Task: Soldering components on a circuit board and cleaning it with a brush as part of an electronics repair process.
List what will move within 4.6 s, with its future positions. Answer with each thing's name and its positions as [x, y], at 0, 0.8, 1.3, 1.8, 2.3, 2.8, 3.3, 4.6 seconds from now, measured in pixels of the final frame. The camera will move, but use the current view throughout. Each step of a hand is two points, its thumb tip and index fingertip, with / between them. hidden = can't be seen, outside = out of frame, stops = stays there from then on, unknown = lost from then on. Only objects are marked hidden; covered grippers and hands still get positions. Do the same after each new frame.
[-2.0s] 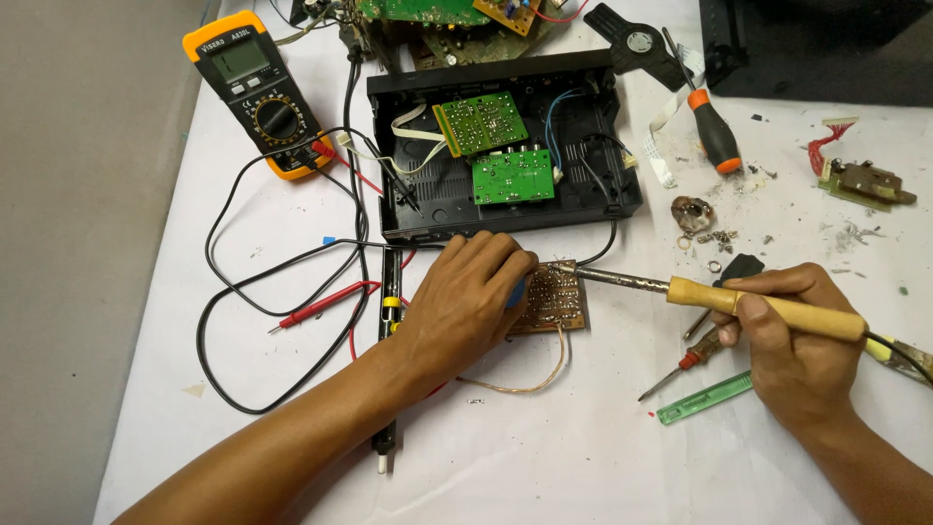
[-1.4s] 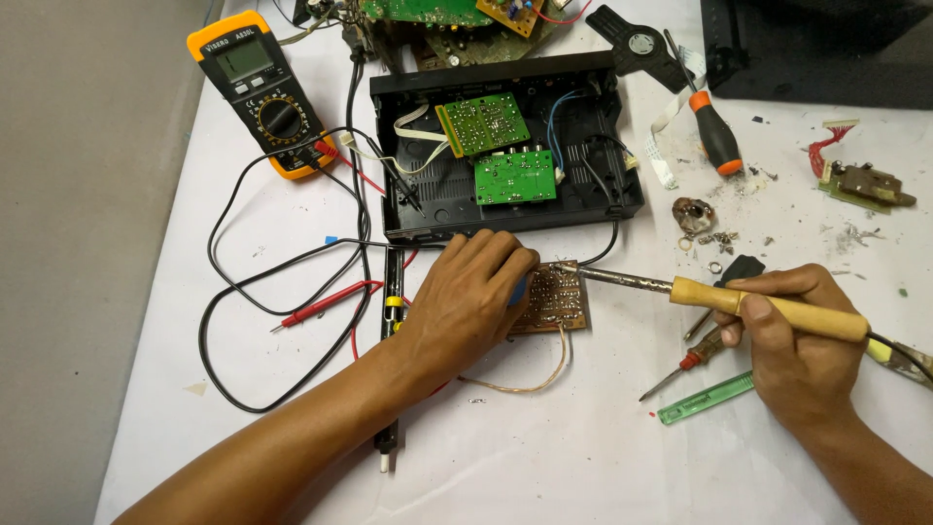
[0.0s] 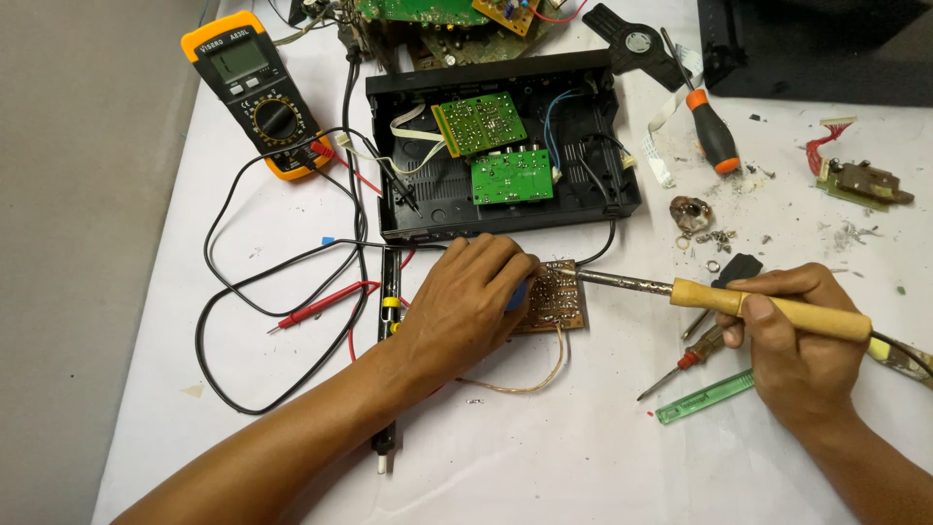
blue solder wire spool: [515, 295] [516, 293] [515, 294] [517, 294] [516, 292] [507, 274] stops
left hand: [532, 276]/[529, 272] [524, 284]/[528, 272] [527, 281]/[528, 272] [528, 281]/[526, 272] [529, 273]/[529, 269] [534, 275]/[537, 262] [532, 269]/[526, 261] [520, 292]/[529, 267]

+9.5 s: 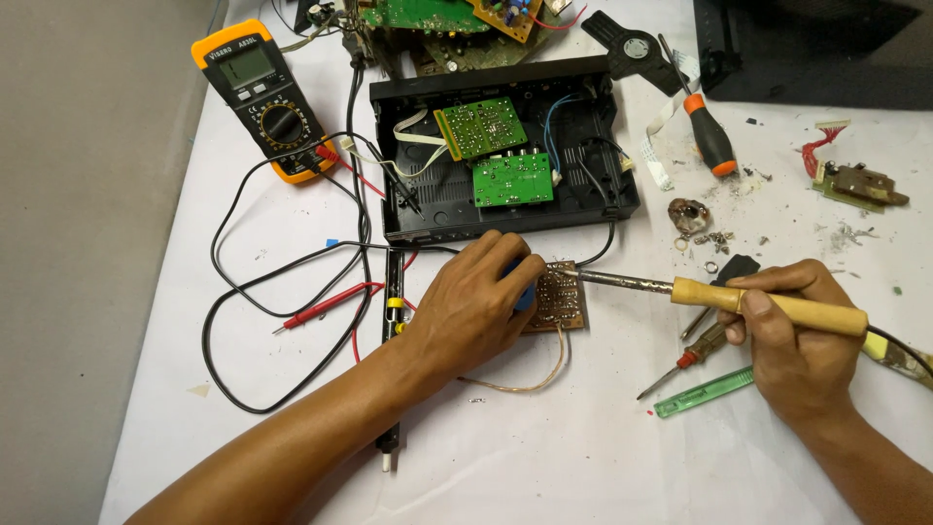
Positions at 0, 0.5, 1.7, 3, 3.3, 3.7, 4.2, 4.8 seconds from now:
wooden-handled soldering iron: [711, 296] [711, 296] [712, 296] [720, 294] [718, 294] [718, 296] [741, 280] [775, 259]
blue solder wire spool: [520, 289] [522, 288] [518, 286] [522, 284] [523, 284] [522, 283] [487, 257] [426, 268]
left hand: [524, 294]/[531, 273] [526, 294]/[531, 273] [525, 287]/[528, 272] [528, 290]/[535, 268] [530, 291]/[534, 269] [530, 291]/[535, 269] [520, 246]/[512, 241] [444, 262]/[443, 247]
right hand: [750, 290]/[745, 290] [750, 289]/[748, 291] [753, 287]/[746, 291] [763, 285]/[757, 288] [760, 285]/[756, 289] [761, 286]/[755, 289] [794, 276]/[782, 276] [836, 253]/[825, 257]

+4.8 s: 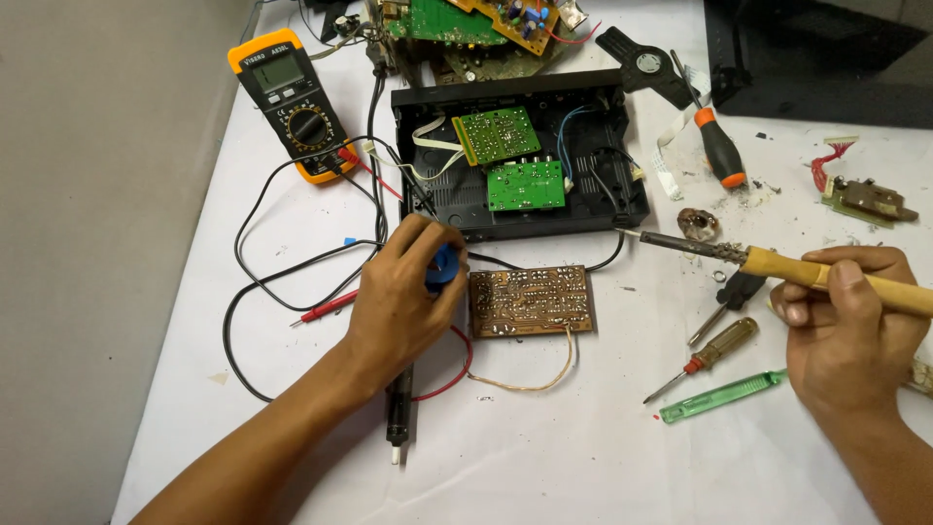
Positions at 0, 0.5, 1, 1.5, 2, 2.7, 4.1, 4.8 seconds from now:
wooden-handled soldering iron: [783, 268] [773, 277] [770, 279] [759, 287] [754, 291] [699, 313] [678, 323] [679, 324]
blue solder wire spool: [442, 265] [454, 268] [460, 266] [468, 284] [483, 308] [488, 301] [495, 303] [498, 304]
brown circuit board with beige wire: [531, 302] [531, 302] [531, 302] [531, 302] [553, 302] [551, 304] stops
left hand: [459, 260]/[459, 246] [480, 262]/[481, 250] [476, 266]/[482, 252] [492, 274]/[493, 265] [503, 291]/[504, 286] [507, 286]/[503, 285] stops
right hand: [843, 263]/[832, 268] [834, 271]/[817, 276] [828, 275]/[814, 279] [815, 281]/[804, 283] [808, 287]/[794, 288] [733, 313]/[731, 307] [705, 332]/[715, 321] [707, 332]/[714, 321]

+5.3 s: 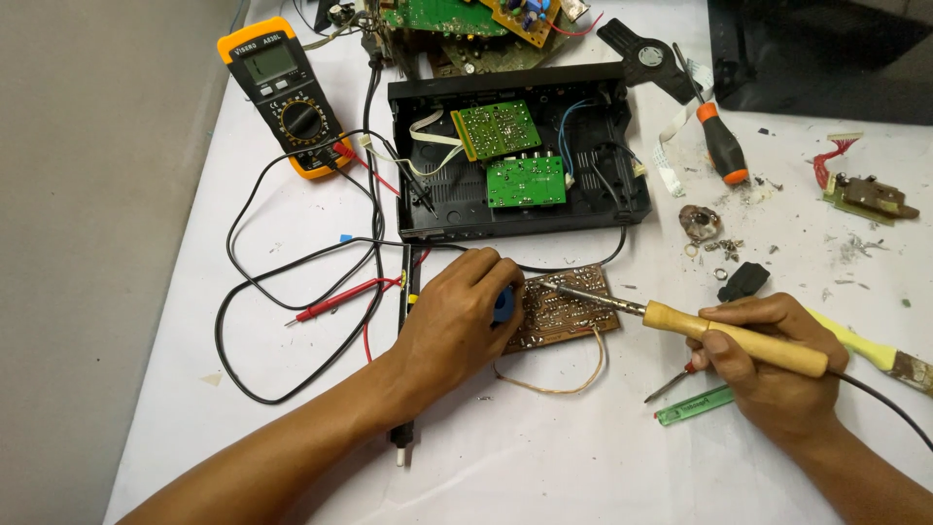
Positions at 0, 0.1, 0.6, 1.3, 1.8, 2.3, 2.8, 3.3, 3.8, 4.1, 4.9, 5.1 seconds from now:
wooden-handled soldering iron: [681, 322] [685, 321] [682, 320] [679, 323] [703, 312] [721, 306] [721, 303] [724, 298] [786, 270] [773, 278] [746, 308] [748, 327]
blue solder wire spool: [501, 303] [501, 303] [500, 303] [499, 301] [493, 300] [483, 292] [467, 287] stops
left hand: [513, 289]/[512, 289] [515, 288]/[511, 289] [515, 287]/[511, 289] [514, 287]/[510, 287] [515, 283]/[507, 286] [513, 279]/[507, 267] [497, 274]/[491, 260] [488, 277]/[483, 260] [488, 276]/[482, 266] [486, 280]/[480, 270] stops
right hand: [709, 333]/[715, 319] [714, 329]/[719, 315] [712, 329]/[718, 317] [708, 334]/[713, 319] [740, 317]/[743, 308] [762, 308]/[759, 301] [761, 304]/[758, 296] [765, 297]/[763, 295] [845, 278]/[822, 270] [823, 280]/[813, 276] [800, 314]/[792, 305] [806, 340]/[802, 322]

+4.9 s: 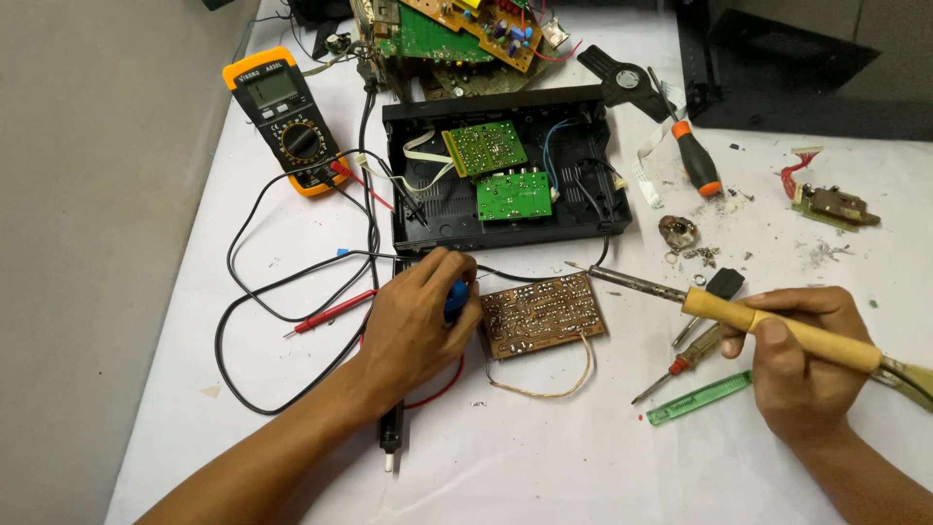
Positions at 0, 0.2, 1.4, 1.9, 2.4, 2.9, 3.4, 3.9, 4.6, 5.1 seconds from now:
wooden-handled soldering iron: [722, 311] [724, 329] hidden hidden hidden [774, 294] [752, 297] [739, 298] [757, 288] [798, 265]
blue solder wire spool: [455, 298] [453, 295] [455, 296] [451, 294] [461, 300] [450, 286] [452, 280] [452, 284] [448, 278] [460, 274]
left hand: [473, 286]/[471, 276] [470, 286]/[467, 276] [480, 287]/[476, 274] [483, 361]/[479, 257] [498, 350]/[481, 263] [467, 288]/[466, 276] [471, 274]/[474, 266] [468, 281]/[469, 271] [473, 274]/[475, 248] [483, 299]/[491, 239]
right hand: [769, 314]/[764, 307] [776, 339]/[773, 322] unknown

